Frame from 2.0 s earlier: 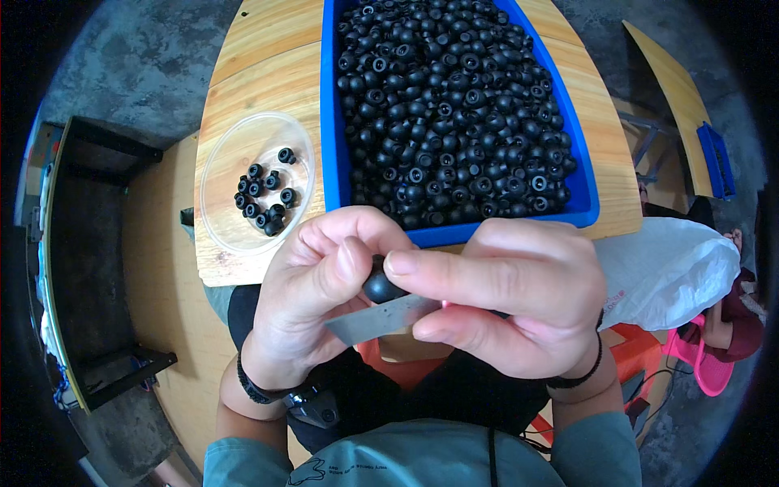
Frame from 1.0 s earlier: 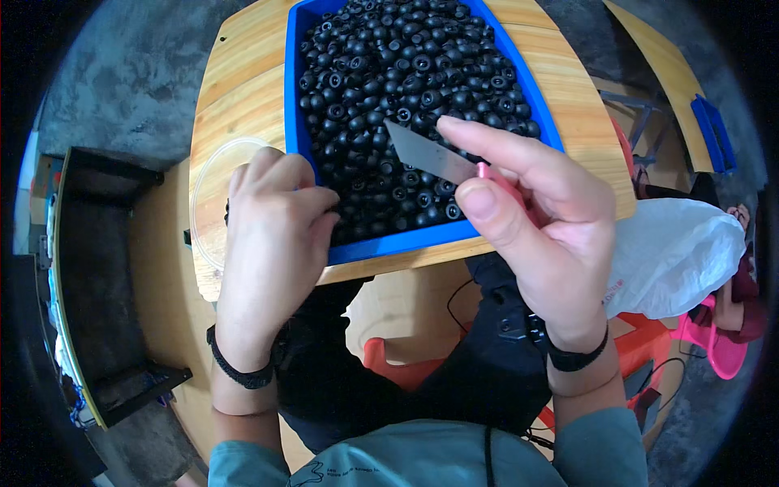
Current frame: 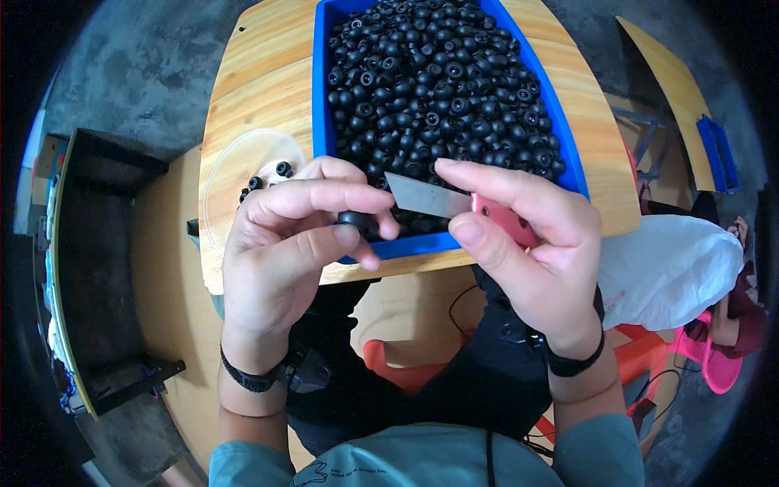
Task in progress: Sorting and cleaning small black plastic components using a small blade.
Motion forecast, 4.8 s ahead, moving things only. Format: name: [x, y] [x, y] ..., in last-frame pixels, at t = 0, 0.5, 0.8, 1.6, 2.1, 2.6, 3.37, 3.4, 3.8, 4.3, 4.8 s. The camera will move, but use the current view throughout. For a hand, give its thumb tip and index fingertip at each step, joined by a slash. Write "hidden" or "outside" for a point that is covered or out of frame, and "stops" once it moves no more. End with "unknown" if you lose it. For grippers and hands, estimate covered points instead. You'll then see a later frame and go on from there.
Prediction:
small knife with pink handle: [472, 205] [415, 273] [411, 288] [402, 301] [389, 303] [381, 302] [511, 169] [512, 168] [538, 168] [513, 223] [418, 299]
round black plastic cap: [355, 224] [339, 243] [352, 267] [346, 275] [348, 277] [346, 281] [251, 196] [256, 196] hidden hidden hidden
round black plastic cap: hidden hidden hidden hidden hidden hidden hidden hidden hidden [393, 225] [368, 275]
left hand: [356, 243]/[383, 193] [316, 261]/[335, 207] [328, 291]/[336, 233] [317, 295]/[334, 245] [320, 299]/[334, 248] [329, 300]/[338, 255] [247, 207]/[248, 182] [253, 206]/[255, 184] [405, 178]/[413, 162] [372, 212]/[407, 178] [322, 265]/[362, 226]
right hand: [457, 230]/[451, 168] [399, 302]/[387, 218] [397, 312]/[379, 242] [393, 321]/[376, 262] [393, 321]/[374, 267] [389, 321]/[370, 267] [504, 184]/[492, 118] [508, 183]/[492, 120] [531, 185]/[519, 125] [488, 259]/[489, 162] [394, 325]/[388, 238]

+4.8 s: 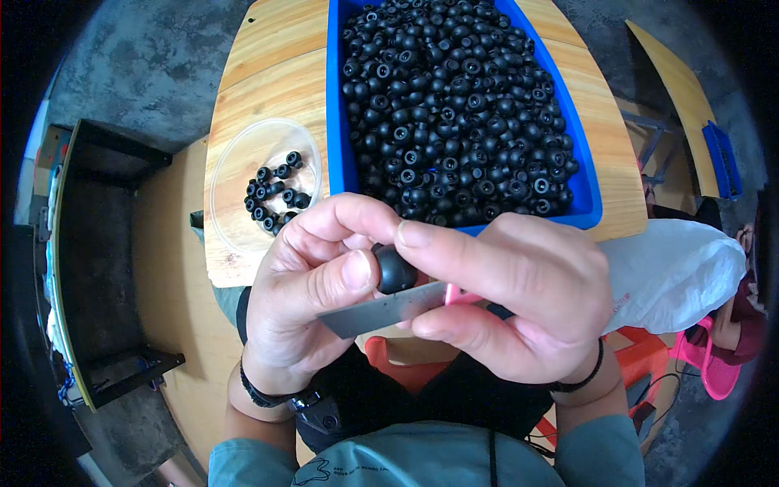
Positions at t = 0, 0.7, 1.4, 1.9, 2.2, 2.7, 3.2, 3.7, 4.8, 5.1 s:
small knife with pink handle: [446, 293] [438, 304] [442, 280] [453, 252] [445, 272] [575, 166] [507, 330] [492, 345] [555, 192] [568, 181]
round black plastic cap: [393, 268] [394, 281] [391, 262] [404, 288] [396, 295] [317, 187] [438, 306] [439, 331] hidden hidden
left hand: [346, 256]/[387, 217] [354, 289]/[383, 243] [351, 264]/[389, 233] [363, 283]/[393, 246] [356, 275]/[384, 244] [314, 190]/[312, 168] [379, 263]/[445, 264] [388, 292]/[446, 297] [341, 182]/[337, 169] [432, 183]/[452, 164]
right hand: [417, 320]/[419, 229] [422, 329]/[409, 260] [428, 321]/[414, 229] [423, 326]/[416, 192] [423, 301]/[415, 209] [550, 185]/[546, 127] [481, 358]/[486, 277] [470, 374]/[465, 305] [529, 204]/[541, 193] [543, 192]/[546, 173]

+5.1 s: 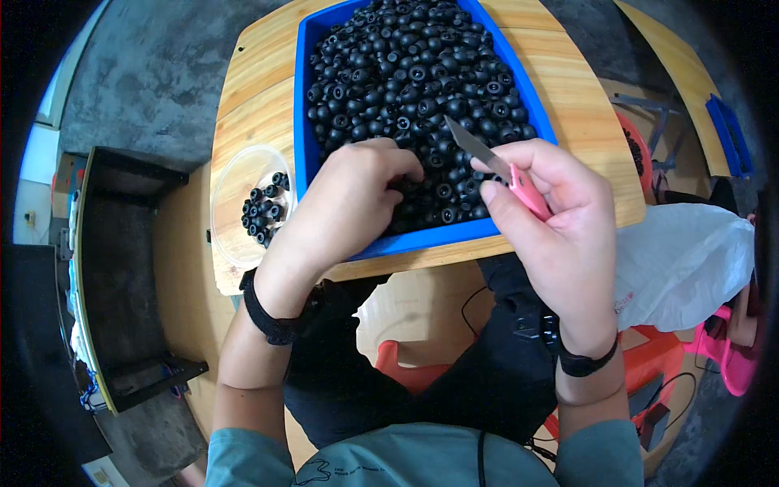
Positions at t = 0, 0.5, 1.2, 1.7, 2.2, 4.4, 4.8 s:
small knife with pink handle: [511, 175] [444, 242] [370, 294] [366, 307] [354, 314] [396, 284] [376, 300]
round black plastic cap: hidden [398, 223] [339, 272] [333, 293] [328, 299] hidden hidden
round black plastic cap: hidden hidden hidden hidden hidden [355, 250] [340, 280]
left hand: [395, 192]/[412, 171] [361, 234]/[392, 225] [306, 265]/[347, 232] [307, 298]/[326, 262] [317, 309]/[322, 276] [321, 252]/[351, 209] [295, 277]/[333, 240]
right hand: [484, 189]/[486, 170] [411, 264]/[398, 206] [360, 329]/[340, 237] [356, 336]/[335, 266] [354, 342]/[331, 278] [382, 314]/[370, 219] [366, 322]/[343, 251]

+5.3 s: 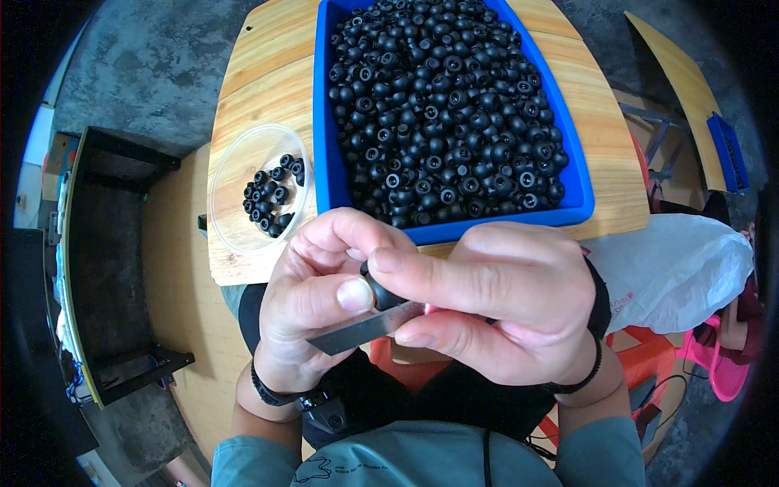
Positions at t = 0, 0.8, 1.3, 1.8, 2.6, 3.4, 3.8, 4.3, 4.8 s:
small knife with pink handle: [424, 308] [469, 220] [549, 170] [549, 175] [417, 289] [413, 304] [413, 302] [409, 303] [421, 294]
round black plastic cap: [383, 289] [321, 276] hidden hidden hidden hidden hidden hidden hidden
round black plastic cap: hidden hidden hidden [408, 203] [379, 271] [376, 294] [369, 286] [364, 288] [316, 242]
left hand: [336, 301]/[370, 251] [297, 269]/[320, 233] [354, 179]/[359, 163] [407, 223]/[398, 194] [347, 277]/[360, 231] [356, 306]/[353, 272] [335, 283]/[347, 254] [334, 290]/[343, 260] [299, 244]/[292, 224]
right hand: [406, 338]/[388, 261] [438, 259]/[431, 174] [521, 190]/[510, 135] [517, 194]/[511, 145] [400, 321]/[387, 232] [399, 334]/[385, 265] [394, 330]/[376, 251] [396, 332]/[377, 266] [396, 327]/[386, 232]

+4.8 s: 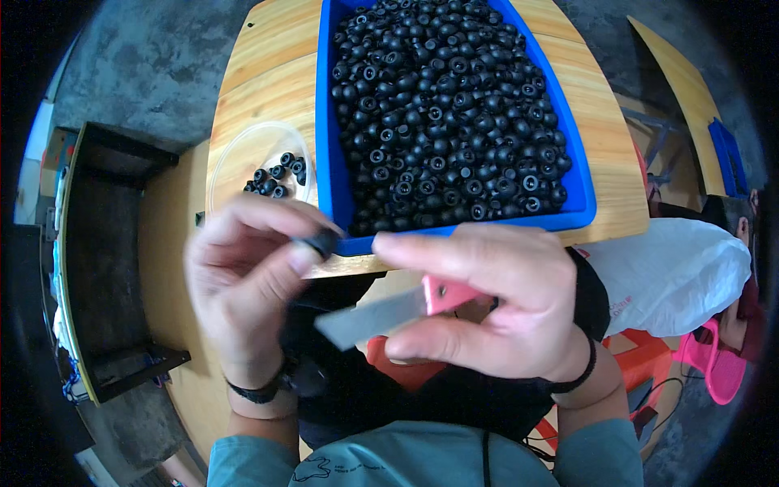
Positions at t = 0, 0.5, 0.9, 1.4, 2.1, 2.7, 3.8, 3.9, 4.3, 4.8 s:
small knife with pink handle: [426, 297] [547, 198] [556, 195] [452, 262] [425, 288] [416, 298] [420, 303] [420, 303] [417, 305] [419, 285]
round black plastic cap: hidden hidden [392, 166] [388, 243] [380, 266] [378, 278] [371, 280] [370, 281] [368, 284] [384, 269]
left hand: [302, 245]/[296, 225] [370, 170]/[374, 157] [376, 183]/[391, 165] [346, 237]/[380, 203] [336, 257]/[368, 223] [342, 285]/[363, 249] [303, 231]/[393, 263] [302, 232]/[392, 264] [304, 236]/[389, 263] [329, 244]/[390, 261]
right hand: [400, 330]/[392, 234] [505, 201]/[508, 197] [518, 197]/[526, 197] [432, 292]/[432, 200] [412, 308]/[397, 237] [409, 316]/[392, 259] [405, 329]/[390, 263] [407, 330]/[388, 263] [407, 332]/[387, 264] [396, 322]/[392, 228]

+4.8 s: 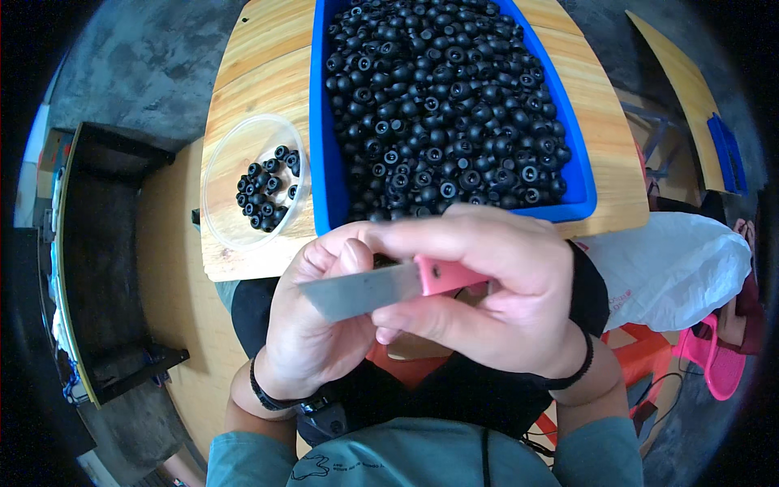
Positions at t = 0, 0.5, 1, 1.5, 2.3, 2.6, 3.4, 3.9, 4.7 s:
small knife with pink handle: [420, 276] [536, 181] [556, 175] [435, 279] [426, 298] [423, 298] [453, 244] [551, 205] [552, 174]
round black plastic cap: hidden hidden [405, 181] [397, 260] [384, 277] [380, 278] [385, 285] [236, 203] hidden
left hand: [327, 235]/[390, 253] [285, 178]/[282, 164] [401, 192]/[401, 172] [363, 269]/[390, 218] [346, 289]/[366, 239] [350, 288]/[364, 241] [360, 296]/[377, 246] [240, 218]/[239, 194] [362, 179]/[367, 163]
right hand: [396, 314]/[392, 217] [506, 182]/[495, 167] [525, 183]/[521, 160] [420, 307]/[408, 229] [408, 327]/[393, 249] [404, 325]/[392, 253] [454, 286]/[403, 204] [482, 217]/[486, 225] [521, 189]/[513, 181]

